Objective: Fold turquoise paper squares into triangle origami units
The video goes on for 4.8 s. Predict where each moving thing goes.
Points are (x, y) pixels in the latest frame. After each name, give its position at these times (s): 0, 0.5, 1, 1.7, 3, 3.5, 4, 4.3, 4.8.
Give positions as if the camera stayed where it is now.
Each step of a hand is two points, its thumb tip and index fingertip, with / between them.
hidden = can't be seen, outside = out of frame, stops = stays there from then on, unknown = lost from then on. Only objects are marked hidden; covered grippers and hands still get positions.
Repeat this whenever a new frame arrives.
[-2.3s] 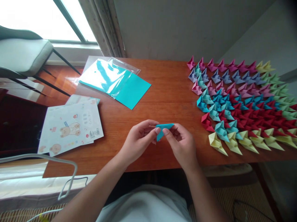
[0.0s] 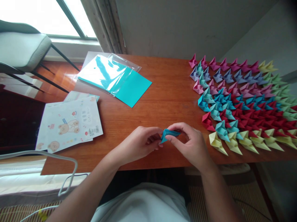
folded turquoise origami paper: (168, 134) (169, 134) (166, 129) (158, 124) (162, 130) (164, 136) (165, 136) (162, 133) (161, 129)
left hand: (161, 142)/(167, 143) (167, 141)/(166, 144) (168, 138)/(163, 139) (160, 124)/(157, 128) (163, 132)/(161, 137) (164, 136)/(164, 141) (164, 136)/(164, 141) (164, 133)/(160, 138) (162, 131)/(157, 137)
right hand: (167, 135)/(168, 132) (165, 135)/(166, 132) (166, 128)/(166, 129) (164, 130)/(161, 130) (163, 130)/(162, 130) (166, 127)/(164, 129) (165, 126)/(165, 131) (163, 128)/(163, 131) (162, 131)/(160, 134)

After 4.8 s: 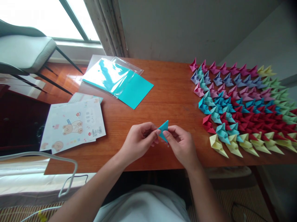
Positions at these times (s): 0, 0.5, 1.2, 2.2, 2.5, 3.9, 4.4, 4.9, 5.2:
left hand: (164, 132)/(159, 138) (162, 129)/(158, 135) (162, 127)/(160, 135) (164, 135)/(167, 127) (164, 135)/(165, 125) (166, 135)/(165, 126) (168, 137)/(165, 139) (167, 137)/(164, 139) (167, 139)/(160, 142)
right hand: (164, 132)/(162, 135) (162, 136)/(159, 136) (167, 134)/(161, 138) (165, 134)/(164, 136) (167, 134)/(164, 131) (166, 133)/(166, 129) (169, 132)/(168, 130) (167, 132)/(168, 134) (168, 131)/(166, 136)

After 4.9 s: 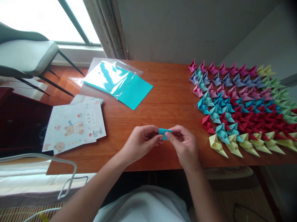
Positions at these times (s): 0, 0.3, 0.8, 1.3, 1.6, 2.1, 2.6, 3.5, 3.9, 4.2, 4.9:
left hand: (166, 137)/(163, 139) (166, 139)/(159, 142) (160, 129)/(158, 138) (157, 133)/(156, 132) (154, 135)/(160, 133) (154, 135)/(159, 136) (154, 133)/(158, 134) (155, 130)/(157, 128) (157, 129)/(159, 125) (156, 130)/(161, 126) (157, 131)/(162, 132)
right hand: (166, 133)/(167, 135) (167, 131)/(165, 136) (165, 133)/(162, 132) (164, 132)/(163, 132) (164, 131)/(162, 130) (162, 139)/(157, 136) (163, 135)/(159, 134) (164, 130)/(162, 134) (164, 129)/(161, 128) (163, 132)/(161, 130) (164, 132)/(163, 133)

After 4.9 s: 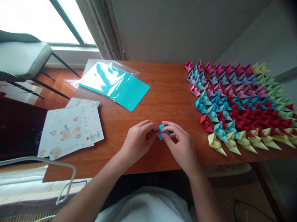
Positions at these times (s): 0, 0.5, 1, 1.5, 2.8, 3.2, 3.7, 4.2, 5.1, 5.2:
left hand: (156, 132)/(160, 133) (162, 136)/(163, 133) (163, 132)/(159, 132) (166, 140)/(163, 141) (165, 135)/(161, 136) (169, 139)/(164, 141) (168, 139)/(164, 141) (169, 140)/(165, 141) (167, 137)/(163, 139) (167, 136)/(162, 139)
right hand: (162, 134)/(162, 134) (164, 132)/(163, 129) (166, 131)/(165, 128) (164, 133)/(162, 133) (164, 133)/(162, 136) (163, 133)/(163, 136) (164, 132)/(164, 136) (165, 131)/(164, 136) (166, 128)/(163, 133) (162, 131)/(162, 133)

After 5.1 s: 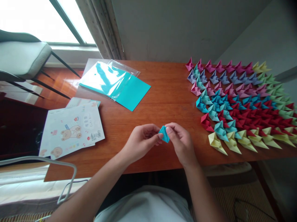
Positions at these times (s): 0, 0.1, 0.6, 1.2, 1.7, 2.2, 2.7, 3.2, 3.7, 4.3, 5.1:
folded turquoise origami paper: (164, 134) (164, 133) (163, 132) (162, 134) (159, 127) (159, 127) (160, 127) (162, 131) (168, 134) (165, 134) (160, 130)
left hand: (168, 137)/(164, 138) (168, 136)/(163, 138) (167, 133)/(163, 135) (167, 138)/(164, 134) (163, 131)/(160, 128) (164, 133)/(160, 129) (163, 132)/(159, 126) (162, 133)/(161, 134) (161, 139)/(172, 134) (169, 139)/(165, 139) (167, 134)/(159, 136)
right hand: (167, 128)/(164, 133) (163, 130)/(163, 133) (167, 128)/(166, 132) (165, 128)/(163, 131) (161, 134)/(158, 122) (163, 134)/(159, 125) (163, 134)/(163, 130) (167, 129)/(162, 128) (170, 131)/(170, 126) (168, 134)/(166, 126) (164, 136)/(163, 143)

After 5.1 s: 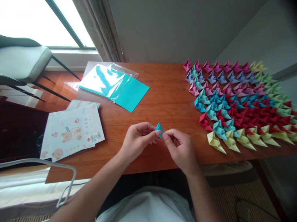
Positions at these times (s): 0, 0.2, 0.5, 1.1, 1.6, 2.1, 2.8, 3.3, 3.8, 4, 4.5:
folded turquoise origami paper: (159, 130) (160, 130) (161, 132) (164, 136) (164, 136) (162, 134) (164, 132) (161, 132) (165, 133) (165, 133) (161, 134)
left hand: (165, 134)/(158, 136) (166, 135)/(159, 136) (167, 136)/(161, 138) (169, 141)/(163, 140) (168, 140)/(163, 140) (167, 139)/(162, 139) (161, 135)/(161, 137) (160, 135)/(161, 134) (160, 134)/(159, 130) (161, 133)/(159, 130) (164, 137)/(164, 134)
right hand: (163, 135)/(162, 142) (163, 135)/(160, 140) (164, 134)/(163, 139) (164, 132)/(164, 135) (167, 130)/(164, 133) (166, 130)/(166, 131) (164, 135)/(163, 133) (163, 134)/(162, 132) (168, 135)/(167, 134) (168, 135)/(168, 135) (168, 136)/(164, 135)

